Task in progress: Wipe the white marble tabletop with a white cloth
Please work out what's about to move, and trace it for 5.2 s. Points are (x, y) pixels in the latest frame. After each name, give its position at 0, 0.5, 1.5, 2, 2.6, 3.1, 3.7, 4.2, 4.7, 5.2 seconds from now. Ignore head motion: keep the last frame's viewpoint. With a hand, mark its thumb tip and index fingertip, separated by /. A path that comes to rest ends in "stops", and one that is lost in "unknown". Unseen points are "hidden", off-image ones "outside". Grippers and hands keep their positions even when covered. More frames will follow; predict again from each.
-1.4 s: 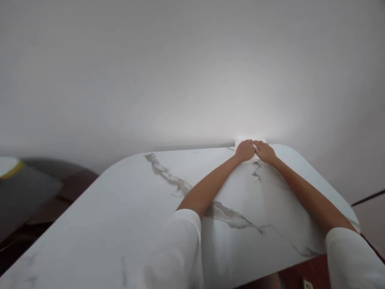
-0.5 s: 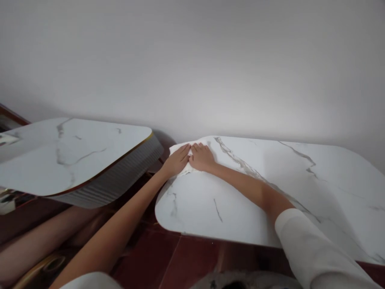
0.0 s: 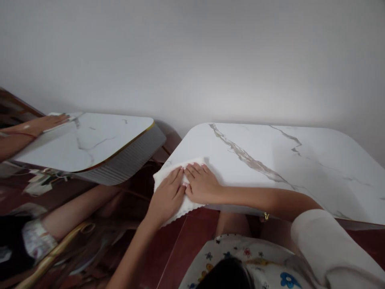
white cloth: (182, 188) (189, 159) (205, 146) (208, 181) (220, 132) (242, 133) (235, 180) (253, 151) (253, 127) (261, 143)
left hand: (182, 183)/(186, 165) (192, 155)/(195, 146) (205, 144)/(210, 136) (210, 178)/(212, 162) (220, 130)/(222, 125) (240, 131)/(244, 126) (237, 178)/(238, 163) (254, 149)/(255, 139) (253, 125)/(255, 120) (262, 142)/(265, 134)
right hand: (185, 183)/(183, 168) (194, 154)/(192, 145) (206, 145)/(209, 135) (213, 178)/(211, 163) (223, 130)/(221, 124) (242, 133)/(244, 125) (241, 179)/(238, 163) (258, 151)/(255, 140) (256, 126)/(255, 120) (265, 143)/(266, 134)

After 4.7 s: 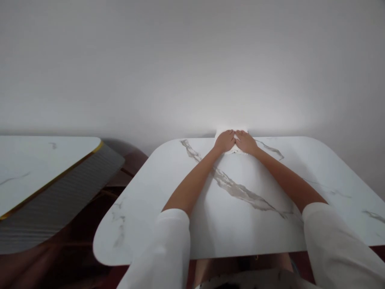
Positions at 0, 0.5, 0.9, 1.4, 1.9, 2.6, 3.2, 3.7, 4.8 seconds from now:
white cloth: (233, 140) (243, 160) (252, 220) (267, 177) (248, 142) (261, 179) (290, 203) (259, 150) (284, 209)
left hand: (233, 138)/(235, 133) (244, 159)/(247, 149) (254, 212)/(252, 188) (271, 173)/(268, 161) (250, 140)/(250, 133) (264, 178)/(263, 164) (297, 202)/(291, 181) (263, 148)/(263, 140) (291, 209)/(287, 186)
right hand: (236, 140)/(234, 132) (248, 161)/(247, 149) (259, 215)/(251, 192) (275, 176)/(266, 161) (253, 142)/(250, 134) (268, 181)/(264, 165) (301, 203)/(289, 182) (267, 149)/(262, 140) (298, 212)/(287, 189)

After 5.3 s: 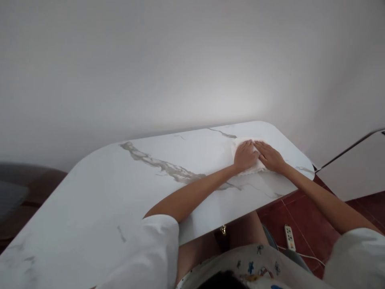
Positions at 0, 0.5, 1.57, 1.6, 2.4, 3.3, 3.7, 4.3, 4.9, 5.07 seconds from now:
white cloth: (251, 156) (237, 129) (288, 168) (288, 166) (248, 129) (81, 172) (11, 272) (120, 187) (151, 144) (150, 154)
left hand: (255, 151)/(253, 142) (240, 126)/(239, 121) (293, 167)/(290, 155) (293, 164)/(291, 153) (250, 127)/(250, 122) (67, 170)/(79, 160) outside/(21, 237) (109, 183)/(114, 172) (141, 142)/(145, 136) (143, 152)/(148, 144)
right hand: (259, 154)/(252, 143) (243, 129)/(239, 122) (295, 169)/(288, 155) (295, 166)/(288, 153) (253, 128)/(250, 122) (77, 174)/(89, 157) (15, 280)/(23, 240) (124, 183)/(122, 171) (149, 144)/(150, 136) (152, 156)/(154, 144)

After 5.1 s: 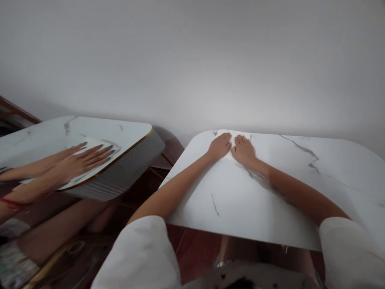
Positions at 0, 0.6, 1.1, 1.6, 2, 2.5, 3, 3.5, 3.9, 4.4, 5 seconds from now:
white cloth: (232, 145) (233, 204) (235, 156) (245, 137) (250, 158) (251, 209) (271, 177) (252, 139) (268, 144) (271, 201) (296, 184)
left hand: (229, 143)/(232, 137) (232, 199)/(230, 183) (234, 152)/(235, 147) (243, 133)/(244, 132) (249, 153)/(251, 145) (251, 207)/(251, 187) (272, 175)/(268, 163) (254, 138)/(253, 134) (270, 145)/(268, 137) (275, 203)/(270, 181) (300, 183)/(292, 168)
right hand: (234, 147)/(236, 138) (241, 206)/(236, 185) (241, 155)/(237, 145) (249, 135)/(247, 130) (254, 158)/(255, 147) (260, 215)/(254, 191) (278, 178)/(272, 164) (258, 139)/(255, 132) (274, 148)/(273, 138) (283, 207)/(275, 185) (308, 189)/(298, 171)

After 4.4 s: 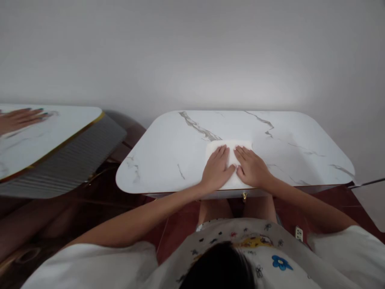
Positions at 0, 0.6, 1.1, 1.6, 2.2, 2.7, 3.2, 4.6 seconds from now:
white cloth: (230, 164) (254, 149) (237, 117) (255, 126) (260, 172) (262, 137) (256, 115) (275, 141)
left hand: (233, 164)/(230, 148) (255, 147)/(251, 137) (239, 115)/(238, 112) (256, 124)/(255, 117) (262, 176)/(257, 155) (263, 133)/(261, 127) (257, 112)/(257, 111) (280, 139)/(277, 135)
right hand: (239, 166)/(234, 151) (262, 152)/(255, 138) (244, 119)/(240, 111) (260, 128)/(258, 120) (271, 176)/(262, 158) (270, 138)/(264, 128) (262, 116)/(259, 109) (284, 143)/(279, 132)

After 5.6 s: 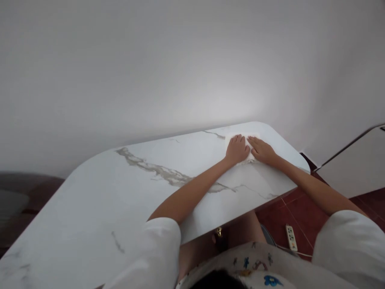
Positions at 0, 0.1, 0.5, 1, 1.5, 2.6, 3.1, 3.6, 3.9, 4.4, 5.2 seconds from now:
white cloth: (245, 148) (248, 158) (275, 174) (265, 137) (229, 133) (24, 242) (92, 222) (115, 158) (141, 151) (121, 212) (149, 156)
left hand: (247, 146)/(245, 139) (249, 156)/(246, 147) (277, 173)/(272, 160) (268, 133)/(266, 130) (230, 132)/(228, 129) (25, 244)/(36, 218) (87, 218)/(92, 201) (111, 153)/(117, 148) (137, 148)/(141, 141) (119, 208)/(126, 189) (150, 152)/(152, 144)
right hand: (253, 149)/(247, 139) (256, 159)/(248, 147) (282, 175)/(272, 161) (271, 136)/(267, 129) (233, 133)/(230, 127) (21, 251)/(36, 220) (98, 223)/(92, 205) (119, 158)/(119, 149) (142, 152)/(144, 142) (125, 217)/(126, 193) (154, 155)/(153, 146)

